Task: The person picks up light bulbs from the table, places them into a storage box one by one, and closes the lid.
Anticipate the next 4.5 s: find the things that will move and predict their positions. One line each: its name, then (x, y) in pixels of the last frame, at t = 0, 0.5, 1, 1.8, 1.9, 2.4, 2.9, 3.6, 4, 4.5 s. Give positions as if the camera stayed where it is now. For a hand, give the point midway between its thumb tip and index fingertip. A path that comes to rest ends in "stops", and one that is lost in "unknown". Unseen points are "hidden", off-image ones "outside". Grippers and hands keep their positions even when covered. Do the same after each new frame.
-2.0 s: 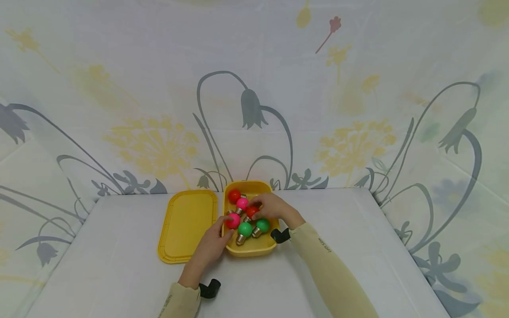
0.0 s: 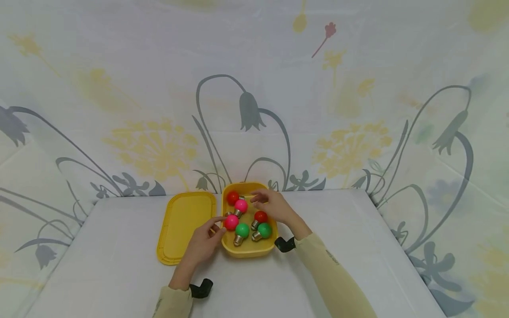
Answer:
left hand: (229, 224) (219, 226) (208, 225) (174, 225) (171, 225) (164, 223) (162, 219) (164, 222) stops
right hand: (254, 200) (253, 207) (241, 217) (215, 222) (210, 223) (199, 224) (200, 225) (205, 222) stops

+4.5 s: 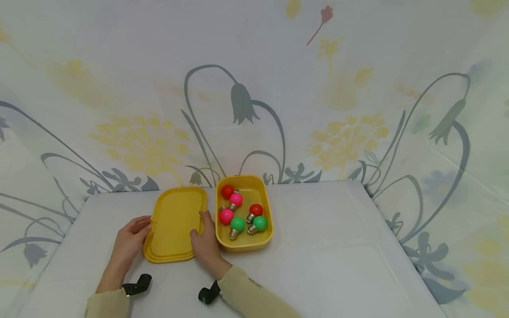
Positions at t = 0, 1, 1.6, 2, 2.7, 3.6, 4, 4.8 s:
yellow plastic lid: (177, 224) (169, 224) (169, 222) (165, 218) (165, 214) (171, 209) stops
left hand: (154, 220) (143, 223) (142, 219) (139, 209) (140, 204) (141, 205) (150, 204) (153, 203)
right hand: (199, 219) (198, 222) (199, 218) (199, 219) (198, 217) (207, 211) (208, 212) (204, 209)

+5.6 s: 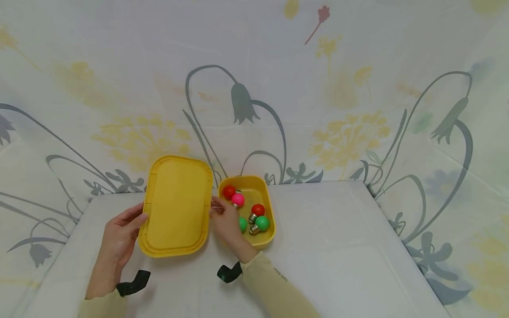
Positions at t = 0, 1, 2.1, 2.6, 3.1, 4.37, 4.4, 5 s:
yellow plastic lid: (177, 207) (179, 206) (180, 218) (183, 217) (183, 216) (210, 215) (211, 215) (225, 212)
left hand: (152, 206) (151, 209) (152, 212) (157, 214) (159, 216) (186, 215) (187, 215) (202, 213)
right hand: (213, 203) (215, 202) (216, 205) (214, 205) (214, 204) (238, 201) (239, 201) (251, 201)

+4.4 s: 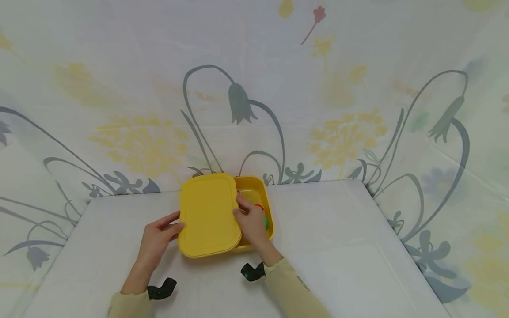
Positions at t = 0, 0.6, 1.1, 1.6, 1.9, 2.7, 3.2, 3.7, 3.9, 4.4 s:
yellow plastic lid: (209, 216) (224, 213) (234, 212) (242, 212) stops
left hand: (185, 216) (200, 214) (212, 213) (220, 212) stops
right hand: (237, 201) (249, 201) (259, 200) (267, 200) stops

